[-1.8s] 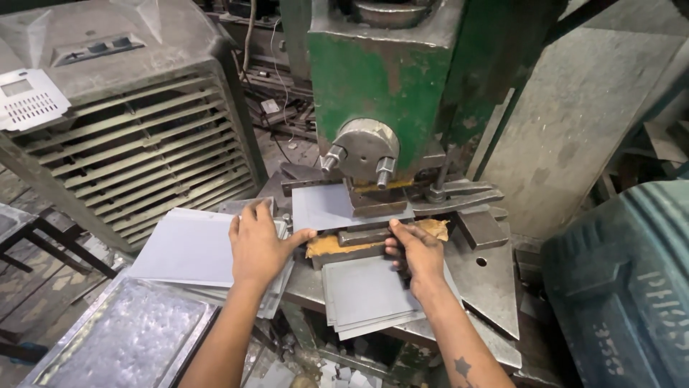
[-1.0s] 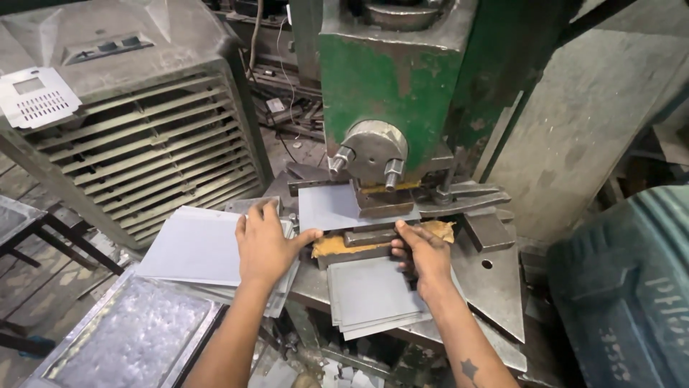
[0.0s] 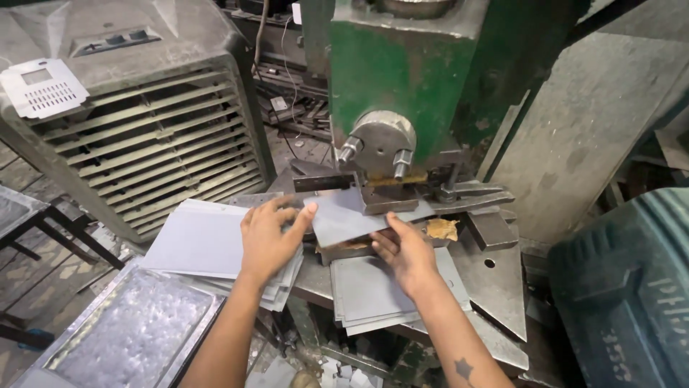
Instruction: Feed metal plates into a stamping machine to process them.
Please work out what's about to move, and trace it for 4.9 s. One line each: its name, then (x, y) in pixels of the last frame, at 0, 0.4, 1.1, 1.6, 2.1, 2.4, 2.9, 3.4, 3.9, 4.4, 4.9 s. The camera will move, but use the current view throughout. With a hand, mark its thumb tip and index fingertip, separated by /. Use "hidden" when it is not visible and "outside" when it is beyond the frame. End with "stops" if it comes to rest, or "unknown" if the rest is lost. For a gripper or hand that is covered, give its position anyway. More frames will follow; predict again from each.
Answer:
grey metal plate: (368, 213) (396, 278) stops
grey metal plate: hidden hidden hidden (306, 258) (332, 263) (369, 239) (352, 200) (360, 202) stops
grey metal plate: (211, 240) (211, 240) (263, 246) (302, 253) (205, 240) (209, 237) (199, 244) stops
left hand: (312, 213)/(301, 220) (295, 197)/(288, 203) (279, 205)/(261, 192) (282, 208)/(278, 192) (242, 224)/(216, 202) (247, 225)/(226, 200) (311, 228)/(286, 193) (319, 224)/(281, 194) stops
right hand: (394, 215)/(388, 219) (414, 296)/(413, 293) (346, 301)/(342, 292) (350, 272)/(343, 276) (379, 279)/(377, 278) (414, 256)/(413, 258) (390, 215)/(388, 224) (400, 218)/(398, 224) stops

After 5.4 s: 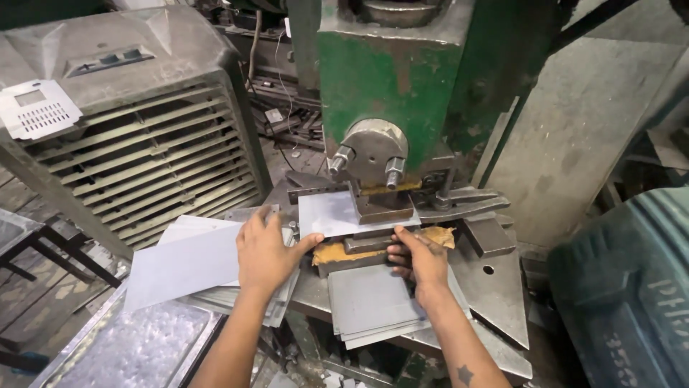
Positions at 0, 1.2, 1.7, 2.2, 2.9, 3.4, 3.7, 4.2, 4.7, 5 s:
grey metal plate: (357, 213) (399, 291) stops
grey metal plate: (196, 266) (202, 263) (300, 281) (358, 247) (358, 230) (359, 213) stops
left hand: (320, 237)/(280, 214) (232, 204)/(229, 197) (328, 252)/(306, 234) (321, 243)/(289, 221) (324, 247)/(287, 216) (322, 245)/(284, 208) (326, 243)/(285, 213) (323, 237)/(281, 216) (322, 235)/(280, 214) (323, 235)/(274, 206)
right hand: (400, 230)/(396, 238) (421, 299)/(419, 324) (351, 303)/(343, 302) (395, 247)/(392, 249) (396, 240)/(395, 245) (393, 228)/(394, 237) stops

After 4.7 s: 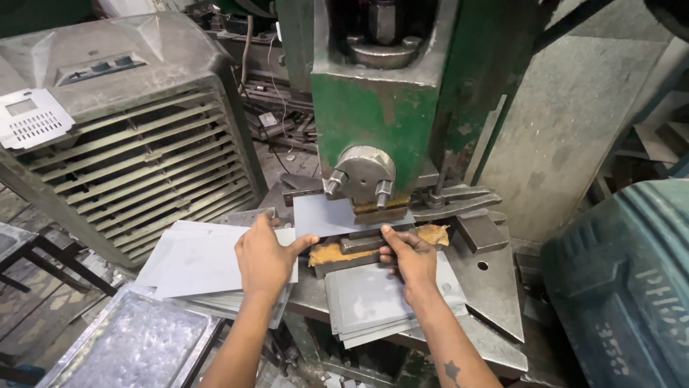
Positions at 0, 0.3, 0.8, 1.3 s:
grey metal plate: (352, 214) (353, 213) (355, 216) (394, 283)
left hand: (316, 238)/(273, 218) (317, 238)/(267, 211) (316, 229)/(293, 227) (289, 214)/(282, 220)
right hand: (385, 229)/(387, 240) (388, 229)/(392, 238) (392, 229)/(387, 234) (426, 300)/(423, 306)

